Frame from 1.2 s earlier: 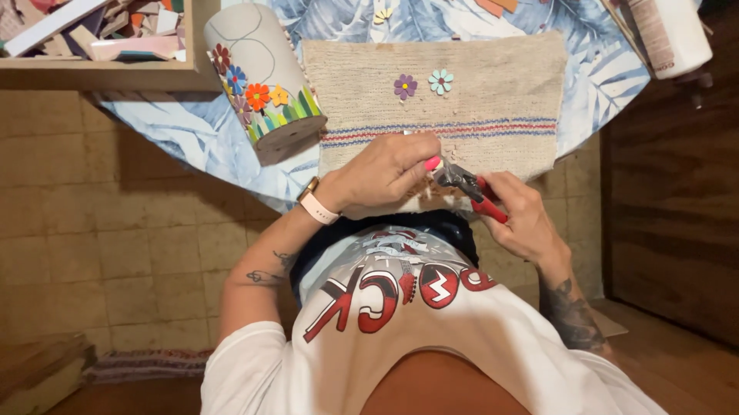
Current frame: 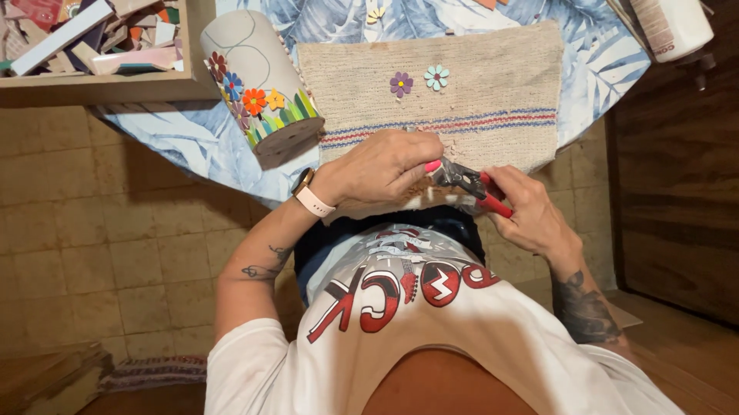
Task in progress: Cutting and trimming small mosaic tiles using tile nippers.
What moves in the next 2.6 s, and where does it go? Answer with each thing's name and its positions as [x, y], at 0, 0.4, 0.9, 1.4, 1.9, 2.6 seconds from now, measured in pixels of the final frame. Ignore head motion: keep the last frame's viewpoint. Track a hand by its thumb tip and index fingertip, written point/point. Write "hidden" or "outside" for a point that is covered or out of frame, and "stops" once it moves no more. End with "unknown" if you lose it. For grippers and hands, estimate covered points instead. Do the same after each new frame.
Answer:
red-handled tile nippers: [473, 186] [479, 186] [495, 186] [492, 186] [489, 178] [494, 180]
left hand: [430, 165]/[447, 162] [438, 165]/[455, 162] [452, 165]/[462, 164] [445, 169]/[456, 167] [452, 151]/[452, 158] [460, 156]/[452, 165]
right hand: [489, 206]/[480, 176] [497, 209]/[489, 179] [507, 207]/[502, 176] [507, 208]/[499, 174] [494, 206]/[492, 175] [503, 201]/[498, 174]

